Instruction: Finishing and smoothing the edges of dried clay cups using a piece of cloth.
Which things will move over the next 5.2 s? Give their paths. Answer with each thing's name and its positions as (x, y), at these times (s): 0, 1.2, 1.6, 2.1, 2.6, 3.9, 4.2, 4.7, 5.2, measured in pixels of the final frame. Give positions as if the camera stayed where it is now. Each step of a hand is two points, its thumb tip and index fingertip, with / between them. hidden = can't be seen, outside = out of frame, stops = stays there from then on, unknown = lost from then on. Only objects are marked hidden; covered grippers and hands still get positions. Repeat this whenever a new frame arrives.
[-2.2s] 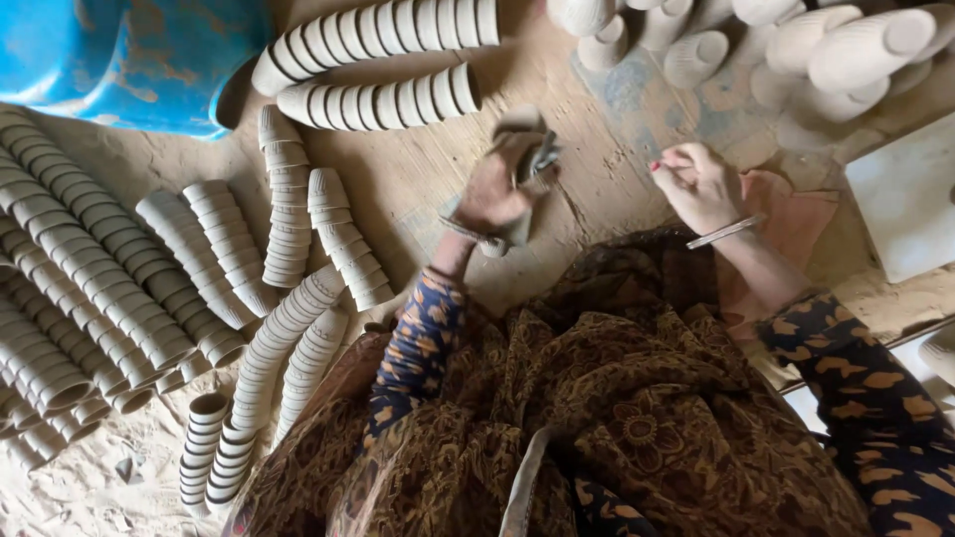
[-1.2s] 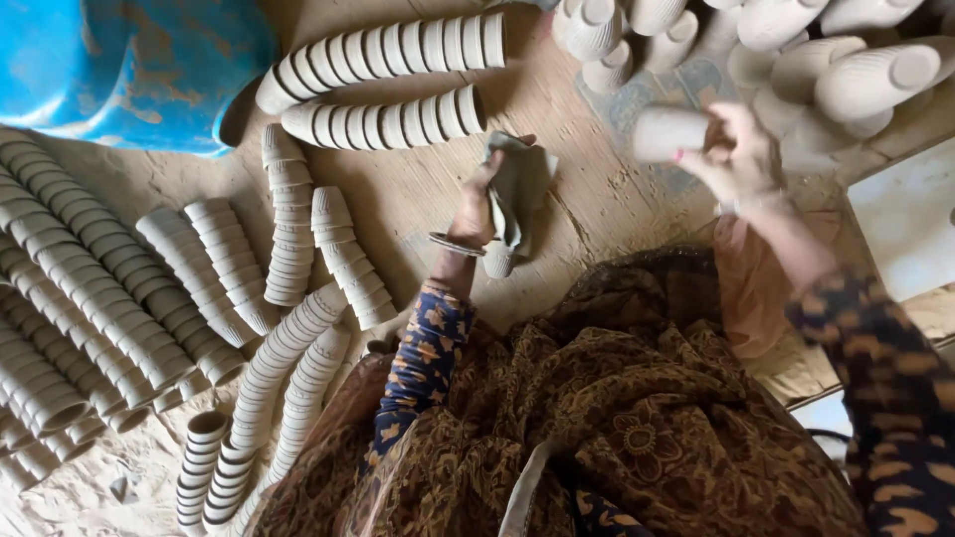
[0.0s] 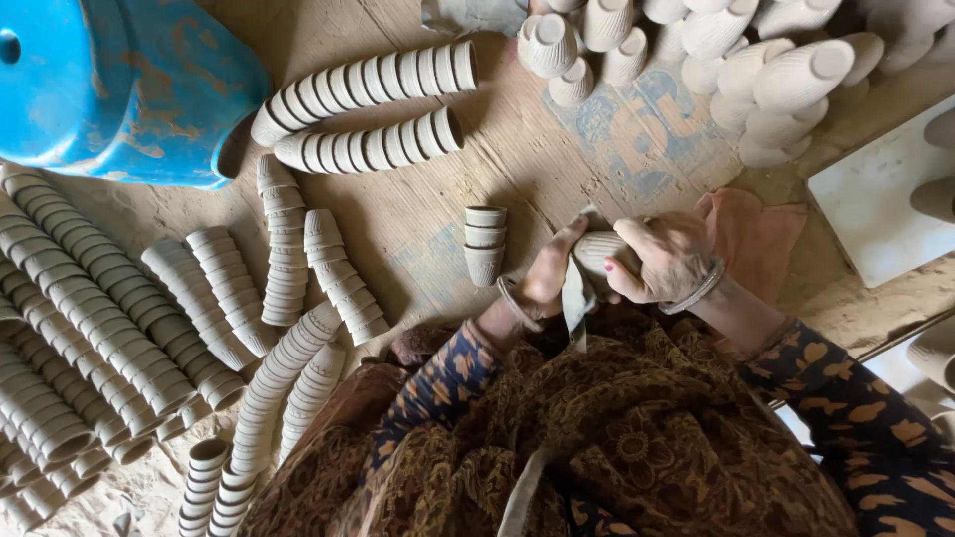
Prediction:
grey-green cloth: (576, 283) (548, 258) (559, 261) (496, 228) (502, 246) (552, 233) (564, 273) (560, 270) (581, 267)
ribbed clay cup: (601, 254) (611, 191) (601, 194) (512, 174) (525, 217) (478, 192) stops
ribbed clay cup: (549, 45) (549, 45) (549, 45) (549, 45) (612, 27) (595, 270) (597, 279) (598, 315) (623, 195)
left hand: (573, 214)/(601, 212) (565, 220)/(585, 194) (583, 235)/(598, 209) (534, 196)/(525, 195) (535, 228)/(536, 228) (563, 252)/(557, 197) (552, 209)/(592, 219) (564, 200)/(610, 226) (577, 254)/(589, 206)
right hand: (608, 256)/(610, 227) (646, 170)/(627, 192) (633, 181)/(623, 196) (652, 191)/(654, 196) (596, 96)/(616, 38) (583, 212)/(585, 208) (593, 244)/(606, 229) (588, 241)/(616, 223) (645, 175)/(636, 171)

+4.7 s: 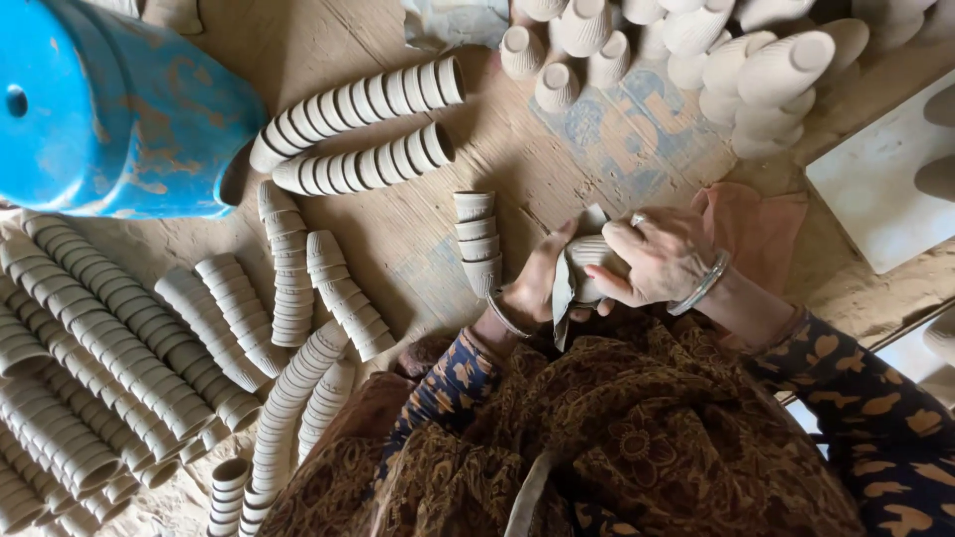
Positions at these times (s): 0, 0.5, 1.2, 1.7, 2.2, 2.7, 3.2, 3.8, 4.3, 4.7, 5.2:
grey-green cloth: (569, 280) (589, 275) (494, 204) (493, 215) (524, 217) (577, 216) (633, 248) (612, 246) (565, 217) (569, 261) (612, 277)
ribbed clay cup: (597, 263) (623, 185) (490, 173) (483, 193) (522, 154) stops
ribbed clay cup: (786, 67) (786, 67) (786, 67) (786, 67) (786, 67) (664, 190) (658, 231) (639, 233) (608, 225) (658, 190) (632, 200)
left hand: (570, 212)/(616, 237) (585, 262)/(594, 217) (507, 191)/(501, 192) (493, 209)/(493, 208) (514, 205)/(517, 180) (576, 216)/(583, 161) (630, 267)/(622, 200) (624, 251)/(617, 209) (565, 220)/(587, 204) (552, 201)/(579, 205) (601, 282)/(621, 246)
right hand: (595, 250)/(622, 233) (648, 185)/(639, 183) (831, 455)/(788, 406) (862, 476)/(790, 414) (810, 75)/(868, 10) (682, 197)/(695, 154) (630, 220)/(631, 198) (651, 199)/(646, 214) (607, 203)/(612, 194) (668, 213)/(662, 192) (629, 239)/(643, 181)

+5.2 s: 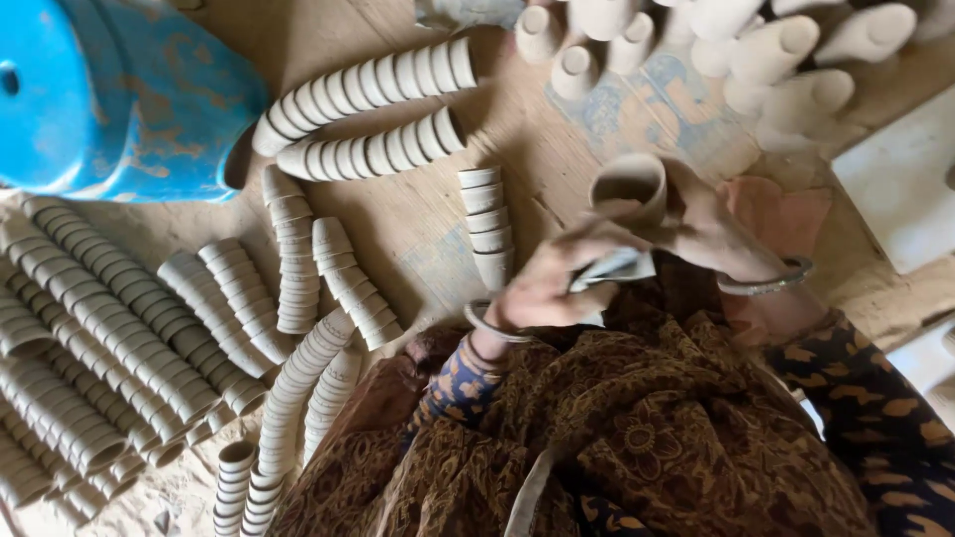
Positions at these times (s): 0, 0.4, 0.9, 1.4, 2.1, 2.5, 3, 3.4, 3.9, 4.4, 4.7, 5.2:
grey-green cloth: (612, 272) (530, 168) (479, 166) (479, 175) (573, 215) (595, 238) (588, 219) (595, 225) (502, 199) (567, 169) (513, 141) (487, 151)
ribbed clay cup: (631, 191) (509, 142) (474, 152) (479, 148) (497, 134) stops
ribbed clay cup: (809, 98) (809, 98) (809, 98) (874, 69) (644, 208) (649, 241) (649, 230) (656, 227) (695, 171) (544, 128) (503, 96) (493, 106)
left hand: (600, 276)/(620, 239) (534, 186)/(533, 140) (488, 176)/(482, 163) (496, 179)/(496, 174) (572, 199)/(601, 160) (606, 236)/(611, 213) (593, 220)/(603, 193) (589, 208)/(612, 191) (485, 177)/(504, 147) (568, 177)/(573, 145) (524, 126)/(516, 114) (497, 148)/(498, 143)
right hand: (632, 225)/(647, 164) (671, 221)/(688, 169) (816, 120)/(889, 73) (773, 109)/(830, 66) (614, 232)/(634, 186) (643, 216)/(642, 206) (632, 206)/(636, 205) (639, 193)/(644, 195) (703, 160)/(669, 151) (662, 208)/(660, 191) (691, 188)/(703, 172) (785, 93)/(840, 57)

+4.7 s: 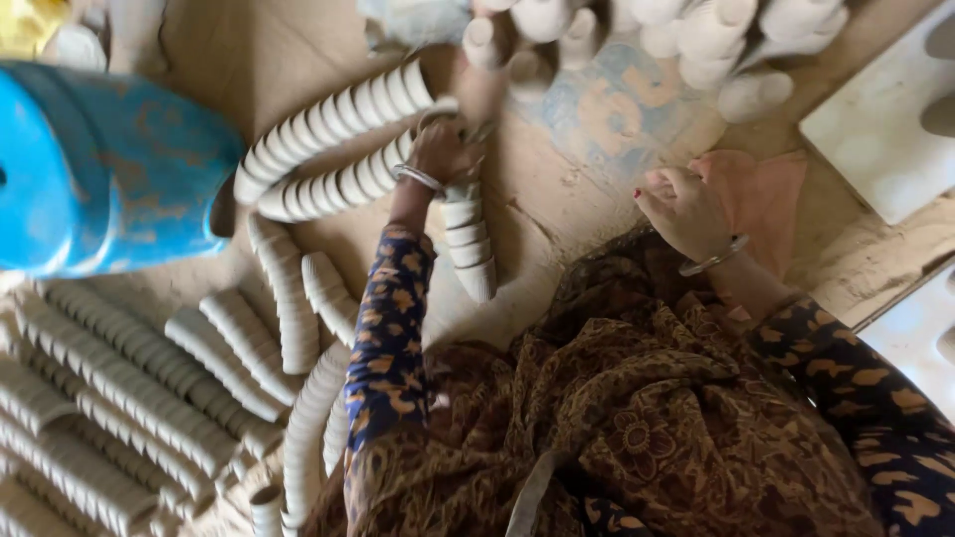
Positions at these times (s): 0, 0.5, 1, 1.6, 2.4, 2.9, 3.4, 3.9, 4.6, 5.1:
grey-green cloth: (467, 161) (445, 172) (522, 195) (546, 252) (530, 283) (532, 292) (529, 280) (543, 244) stops
stack of nested clay cups: (469, 242) (469, 242) (469, 242) (469, 242) (469, 242) (469, 242) (469, 242) (474, 216) (490, 180) (488, 179)
ribbed clay cup: (440, 127) (424, 142) (389, 172) (389, 172) (389, 172) (389, 172) (389, 172) (437, 171) hidden hidden
ribbed clay cup: (755, 94) (734, 77) (563, 209) (472, 302) (489, 320) (526, 290) (498, 292) (502, 163) (449, 97) (414, 150)
left hand: (476, 146)/(467, 134) (454, 169)/(455, 164) (516, 185)/(526, 142) (566, 260)/(552, 220) (504, 227)/(535, 211) (499, 234)/(534, 222) (511, 221)/(557, 236) (501, 226)/(477, 205) (528, 250)/(470, 228) (542, 250)/(487, 225)
right hand: (639, 191)/(649, 175) (717, 92)/(762, 56) (614, 202)/(618, 168) (573, 216)/(572, 204) (547, 249)/(561, 228) (551, 239)/(560, 232) (569, 255)/(577, 243) (595, 159)/(593, 132) (516, 117)/(536, 124) (523, 130)/(541, 133)

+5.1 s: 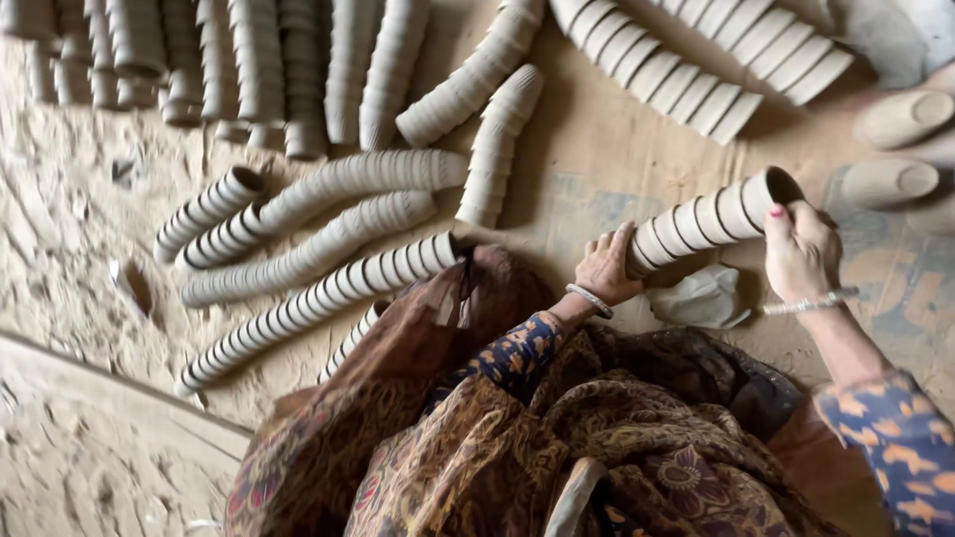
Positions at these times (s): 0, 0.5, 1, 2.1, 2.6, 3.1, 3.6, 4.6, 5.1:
grey-green cloth: (698, 298) (698, 298) (698, 298) (698, 298) (698, 298) (659, 302) (625, 306) (792, 292) (757, 318)
stack of nested clay cups: (709, 221) (546, 165) (114, 260) (238, 280) (322, 373) stops
ribbed clay cup: (773, 197) hidden hidden (401, 212) hidden hidden hidden hidden hidden
left hand: (640, 288)/(626, 219) (618, 163)/(593, 93) (344, 160)/(331, 133) (325, 292)/(309, 242) (454, 326)/(462, 285) (480, 432)/(505, 410) (605, 332)/(628, 306) (733, 282)/(753, 260) (712, 279)/(727, 246)
right hand: (772, 207)/(773, 220) (791, 195)/(788, 205) (521, 82)/(534, 114) (414, 205)/(416, 209) (658, 157)/(658, 157) (590, 300)/(605, 283) (646, 308)/(652, 290) (785, 312)/(794, 298) (736, 317)/(758, 336)

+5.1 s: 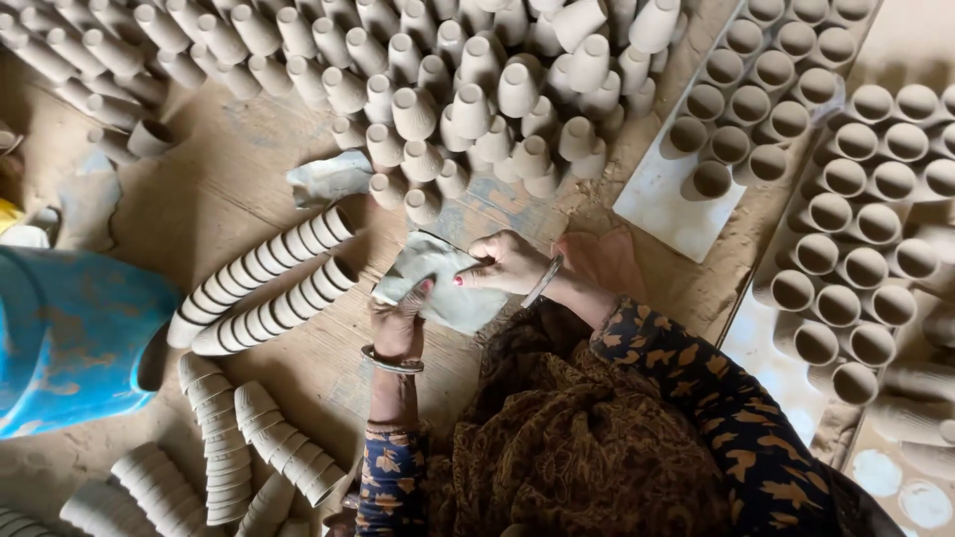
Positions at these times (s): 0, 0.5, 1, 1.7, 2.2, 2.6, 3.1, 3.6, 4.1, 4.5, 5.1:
grey-green cloth: (440, 283) (429, 297) (438, 289) (413, 309) (484, 295) (489, 313) (483, 323) (495, 321) (511, 334) (453, 320) (479, 311)
ribbed clay cup: (422, 204) (422, 204) (422, 204) (462, 206) (520, 296) (517, 310) (502, 325) (489, 317) (496, 323) (547, 263) (547, 268)
left hand: (422, 293)/(411, 273) (372, 316)/(374, 310) (407, 306)/(418, 281) (402, 321)/(401, 314) (493, 335)/(462, 269) (513, 353)/(490, 294) (485, 328)/(483, 293) (476, 306)/(485, 278) (480, 300)/(511, 288) (420, 306)/(445, 289) (444, 302)/(469, 291)
right hand: (461, 290)/(484, 282) (458, 274)/(483, 274) (468, 278)/(477, 284) (473, 211)/(459, 188) (525, 273)/(508, 278) (539, 270)/(523, 298) (513, 294)/(524, 292) (517, 282)/(518, 275) (511, 308)/(522, 289) (559, 257)/(570, 246) (586, 151)/(610, 109)

